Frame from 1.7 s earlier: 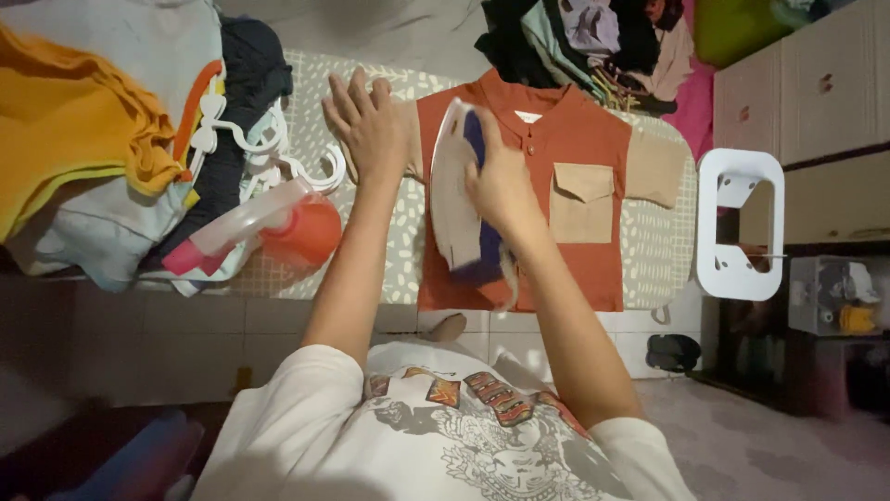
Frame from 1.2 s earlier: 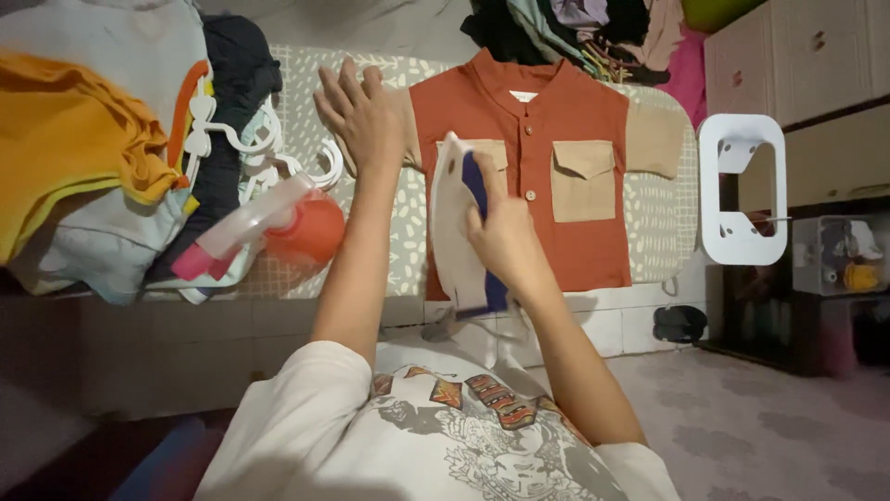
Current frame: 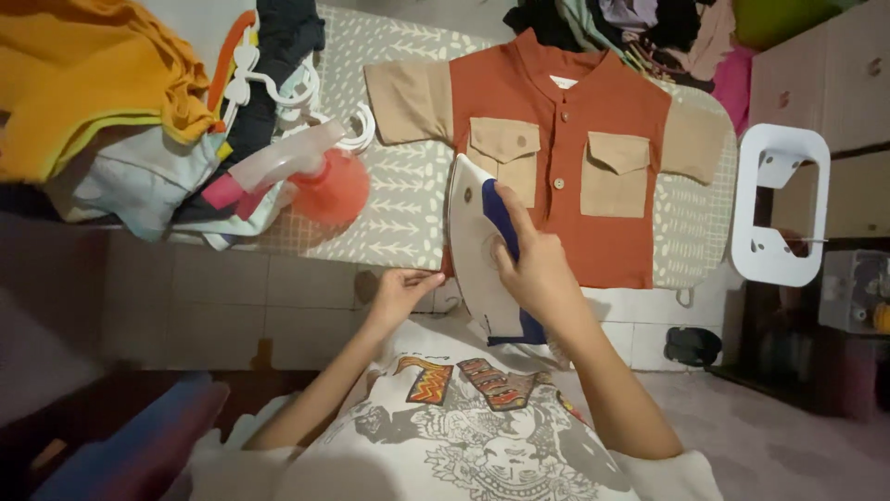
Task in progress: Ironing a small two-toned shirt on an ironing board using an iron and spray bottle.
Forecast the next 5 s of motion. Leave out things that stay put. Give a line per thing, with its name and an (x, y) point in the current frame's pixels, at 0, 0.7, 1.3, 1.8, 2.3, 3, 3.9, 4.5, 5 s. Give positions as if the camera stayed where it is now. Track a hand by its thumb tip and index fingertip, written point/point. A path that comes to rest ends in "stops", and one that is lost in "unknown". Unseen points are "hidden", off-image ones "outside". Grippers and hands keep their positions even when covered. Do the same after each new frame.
white and blue iron: (491, 250) (512, 259) (564, 218) (534, 194) (521, 266) (727, 246) (784, 203) (764, 192) (764, 192)
left hand: (439, 280)/(442, 278) (425, 271)/(429, 271) (440, 272)/(439, 271) (443, 273)/(443, 272) (437, 274)/(434, 266) (465, 296)/(466, 294) (521, 213)/(508, 201) (466, 141)/(446, 127) (440, 57)/(428, 44)
right hand: (496, 244)/(504, 182) (496, 254)/(499, 192) (548, 214)/(560, 154) (537, 177)/(558, 127) (511, 272)/(516, 209) (720, 249)/(765, 192) (719, 194)/(769, 142) (611, 185)/(606, 167) (638, 94)/(637, 82)

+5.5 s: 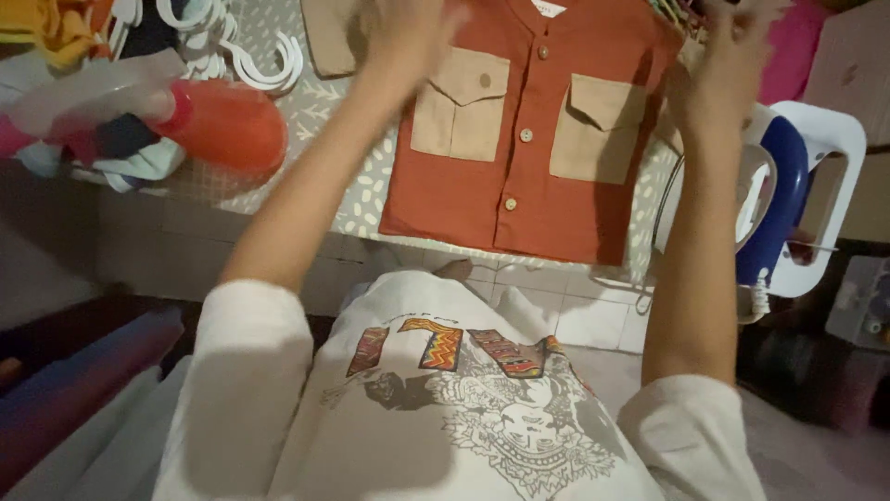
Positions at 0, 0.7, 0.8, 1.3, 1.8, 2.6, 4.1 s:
white and blue iron: (744, 202) (732, 196) (755, 192) (423, 204) (352, 208) (359, 230) (308, 7)
right hand: (684, 72)/(707, 21) (765, 195)/(792, 181) (779, 207)/(805, 193) (474, 204)/(486, 169) (422, 208)/(434, 182) (432, 220)/(447, 189) outside

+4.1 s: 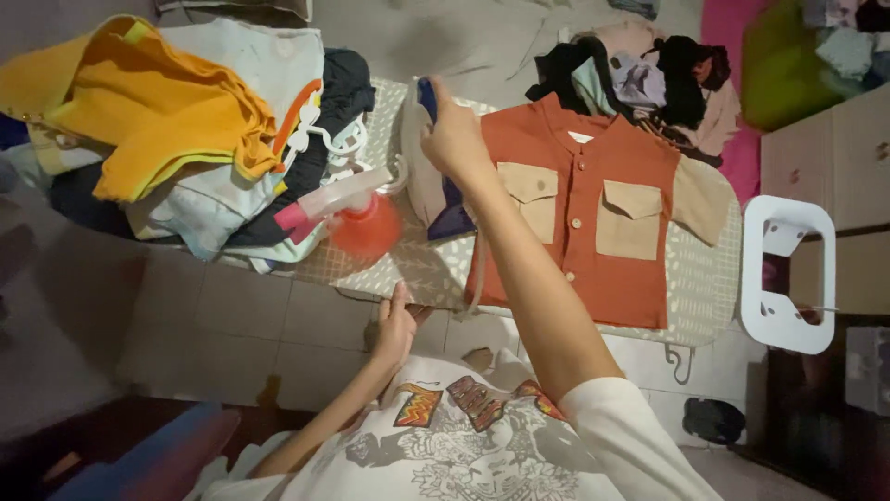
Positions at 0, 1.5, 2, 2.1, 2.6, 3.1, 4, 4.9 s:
white and blue iron: (432, 160) (440, 176) (434, 199) (439, 214) (513, 175) (497, 174) (469, 180) (501, 208)
left hand: (399, 287)/(411, 285) (400, 290)/(414, 295) (398, 290)/(409, 289) (401, 290)/(411, 292) (417, 285)/(426, 282) (422, 285)/(434, 282) (419, 286)/(429, 288) (423, 292)/(433, 297)
right hand: (431, 123)/(436, 74) (440, 132)/(453, 94) (431, 156)/(440, 114) (437, 169)/(448, 127) (514, 143)/(523, 90) (497, 161)/(493, 105) (463, 149)/(469, 109) (508, 177)/(522, 130)

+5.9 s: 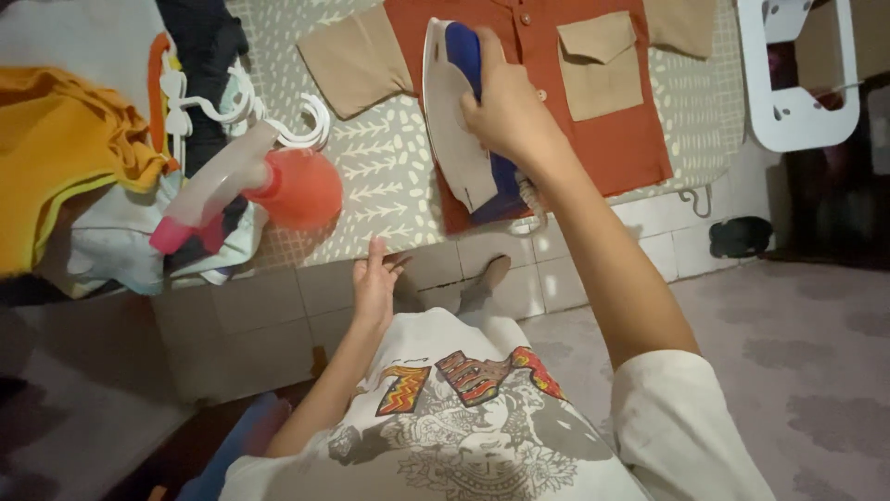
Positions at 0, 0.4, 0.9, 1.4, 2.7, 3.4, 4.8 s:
white and blue iron: (469, 122) (475, 129) (466, 213) (503, 251) (583, 122) (588, 187) (612, 146)
left hand: (374, 239)/(387, 242) (375, 236)/(393, 247) (375, 241)/(393, 242) (389, 253)/(403, 263) (514, 134)/(498, 127) (512, 149)/(496, 133) (509, 148)/(510, 133)
right hand: (471, 93)/(482, 23) (475, 80)/(480, 16) (474, 197)/(484, 126) (518, 238)/(498, 168) (589, 91)/(591, 20) (598, 168)/(592, 101) (619, 126)/(617, 50)

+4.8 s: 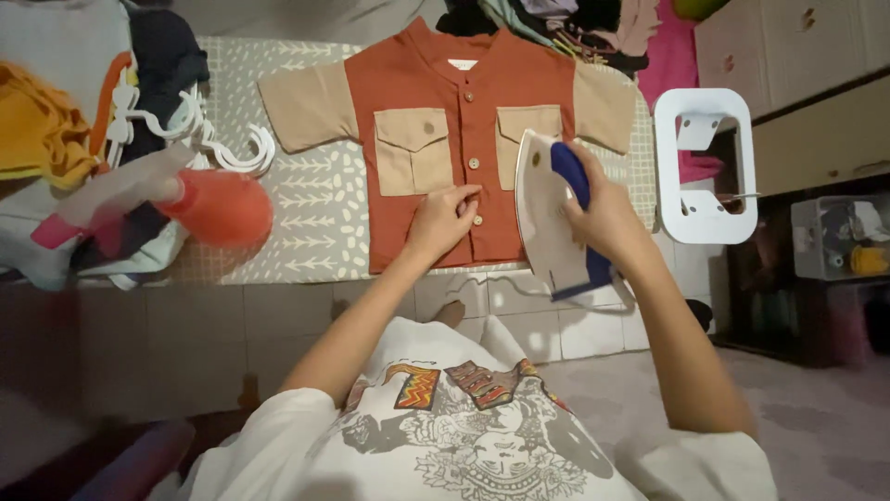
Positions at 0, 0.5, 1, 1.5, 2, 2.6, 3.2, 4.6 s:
white and blue iron: (560, 216) (690, 290) (786, 159) (723, 165) (697, 157) (638, 103) stops
left hand: (474, 203)/(476, 191) (476, 185)/(475, 184) (459, 125)/(466, 101) (457, 131)/(452, 125) (440, 118)/(439, 115) (450, 125)/(449, 122) (465, 149)/(464, 144) (427, 160)/(425, 145)
right hand: (568, 201)/(572, 141) (643, 283)/(637, 221) (759, 134)/(780, 100) (727, 145)/(754, 112) (723, 159)/(779, 117) (602, 151)/(623, 120) (504, 124)/(506, 121) (501, 198)/(498, 197)

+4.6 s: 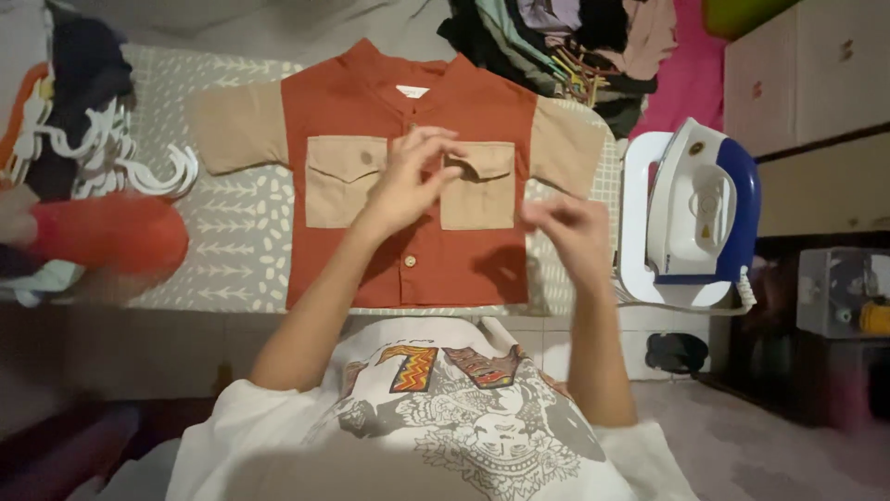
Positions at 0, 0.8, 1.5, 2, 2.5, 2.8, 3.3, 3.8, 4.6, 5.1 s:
white and blue iron: (699, 203) (699, 203) (699, 203) (699, 203) (699, 203) (699, 203) (699, 203) (699, 203) (699, 203) (745, 178)
small rust and tan shirt: (409, 184) (409, 184) (416, 161) (428, 124) (648, 69) (470, 150) (399, 171) (393, 170) (425, 173) (425, 173)
left hand: (459, 172)/(459, 156) (507, 196)/(507, 139) (315, 70)/(302, 55) (323, 6)/outside outside (381, 16)/outside (330, 18)/(337, 11) (292, 188)/(263, 170) (478, 246)/(461, 196) (507, 238)/(508, 193)
right hand: (529, 216)/(526, 214) (618, 295)/(623, 292) (544, 108)/(565, 81) (620, 96)/(625, 88) (659, 273)/(651, 250) (400, 301)/(396, 285) (325, 318)/(323, 307) (513, 98)/(520, 80) (612, 137)/(648, 92) (750, 175)/(769, 176)

